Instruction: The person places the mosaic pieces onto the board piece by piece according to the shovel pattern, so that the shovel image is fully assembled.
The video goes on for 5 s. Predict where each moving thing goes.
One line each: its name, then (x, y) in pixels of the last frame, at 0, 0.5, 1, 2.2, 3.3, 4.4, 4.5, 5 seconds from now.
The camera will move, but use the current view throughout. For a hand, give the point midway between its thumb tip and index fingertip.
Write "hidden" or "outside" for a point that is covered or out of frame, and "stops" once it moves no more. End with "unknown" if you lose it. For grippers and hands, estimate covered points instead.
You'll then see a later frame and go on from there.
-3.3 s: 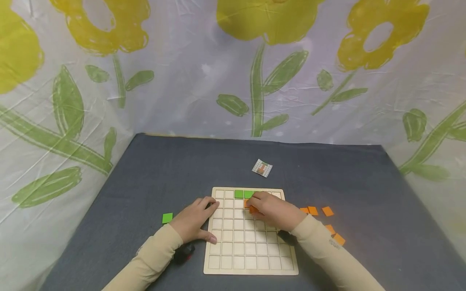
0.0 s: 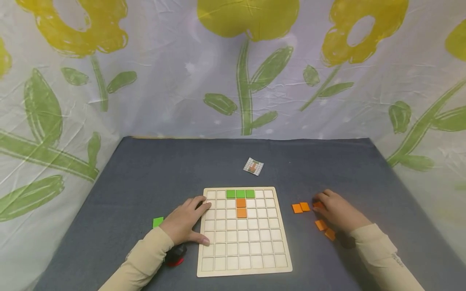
orange square tile: (317, 205) (319, 206) (315, 197) (260, 215) (242, 223) stops
right hand: (306, 205) (307, 202) (305, 200) (252, 212) (237, 222) (285, 224) (295, 225) (322, 234)

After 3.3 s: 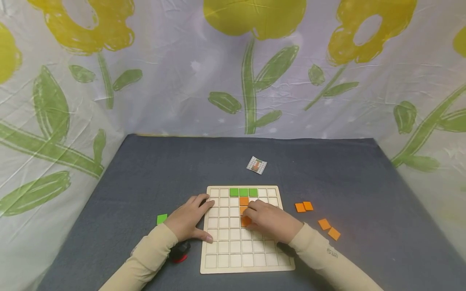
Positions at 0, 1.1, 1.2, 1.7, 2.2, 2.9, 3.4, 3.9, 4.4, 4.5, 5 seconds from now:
orange square tile: (334, 234) hidden hidden (334, 233) (335, 232) (335, 223) (308, 212) (272, 210) (249, 215) (246, 218) (235, 233)
right hand: (241, 220) (288, 223) (299, 224) (325, 234) (326, 234) (324, 219) (299, 213) (265, 209) (244, 215) (241, 218) (230, 231)

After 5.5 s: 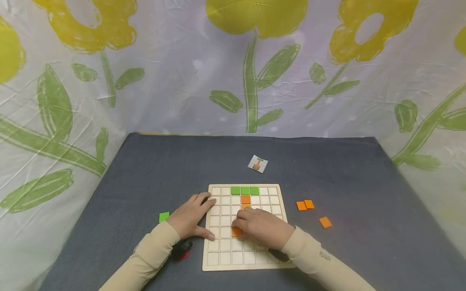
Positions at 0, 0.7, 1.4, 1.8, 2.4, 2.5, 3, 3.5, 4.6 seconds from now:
orange square tile: (309, 205) (309, 205) (309, 204) (308, 205) (305, 201) (302, 200) (289, 206) (266, 221) (249, 235)
right hand: (231, 231) (254, 217) (298, 202) (298, 203) (294, 200) (292, 200) (281, 207) (259, 221) (241, 234)

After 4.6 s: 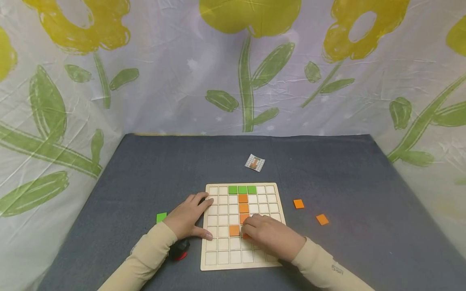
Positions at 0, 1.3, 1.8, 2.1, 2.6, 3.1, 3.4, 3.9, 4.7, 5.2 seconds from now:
orange square tile: (299, 204) (299, 204) (298, 204) (298, 204) (298, 203) (295, 200) (288, 202) (270, 218) (258, 230) (257, 230)
right hand: (239, 233) (247, 226) (278, 204) (285, 202) (287, 202) (284, 200) (277, 202) (262, 218) (250, 226) (248, 226)

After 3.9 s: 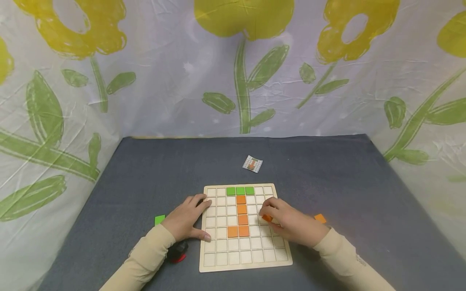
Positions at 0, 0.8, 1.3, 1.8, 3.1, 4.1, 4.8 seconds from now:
orange square tile: (267, 218) (256, 230) stops
orange square tile: (320, 218) (320, 218) (320, 218) (320, 218) (319, 217) (317, 215) (288, 216)
right hand: (259, 219) (248, 227) (246, 227) (249, 230) (306, 211) (306, 214) (282, 220)

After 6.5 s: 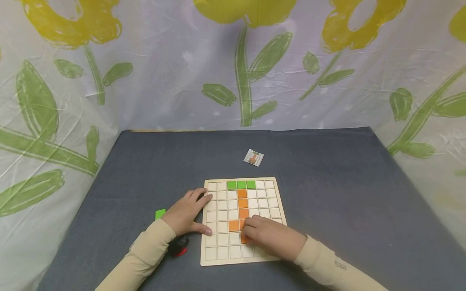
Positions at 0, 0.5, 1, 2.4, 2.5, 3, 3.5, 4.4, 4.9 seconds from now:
green square tile: (160, 213) (160, 213) (160, 213) (160, 218) (159, 217) (183, 218) (215, 228) (235, 237) (236, 239)
left hand: (208, 212) (208, 212) (209, 212) (161, 218) (161, 218) (182, 218) (212, 230) (229, 240) (232, 239)
right hand: (240, 238) (253, 211) (270, 203) stops

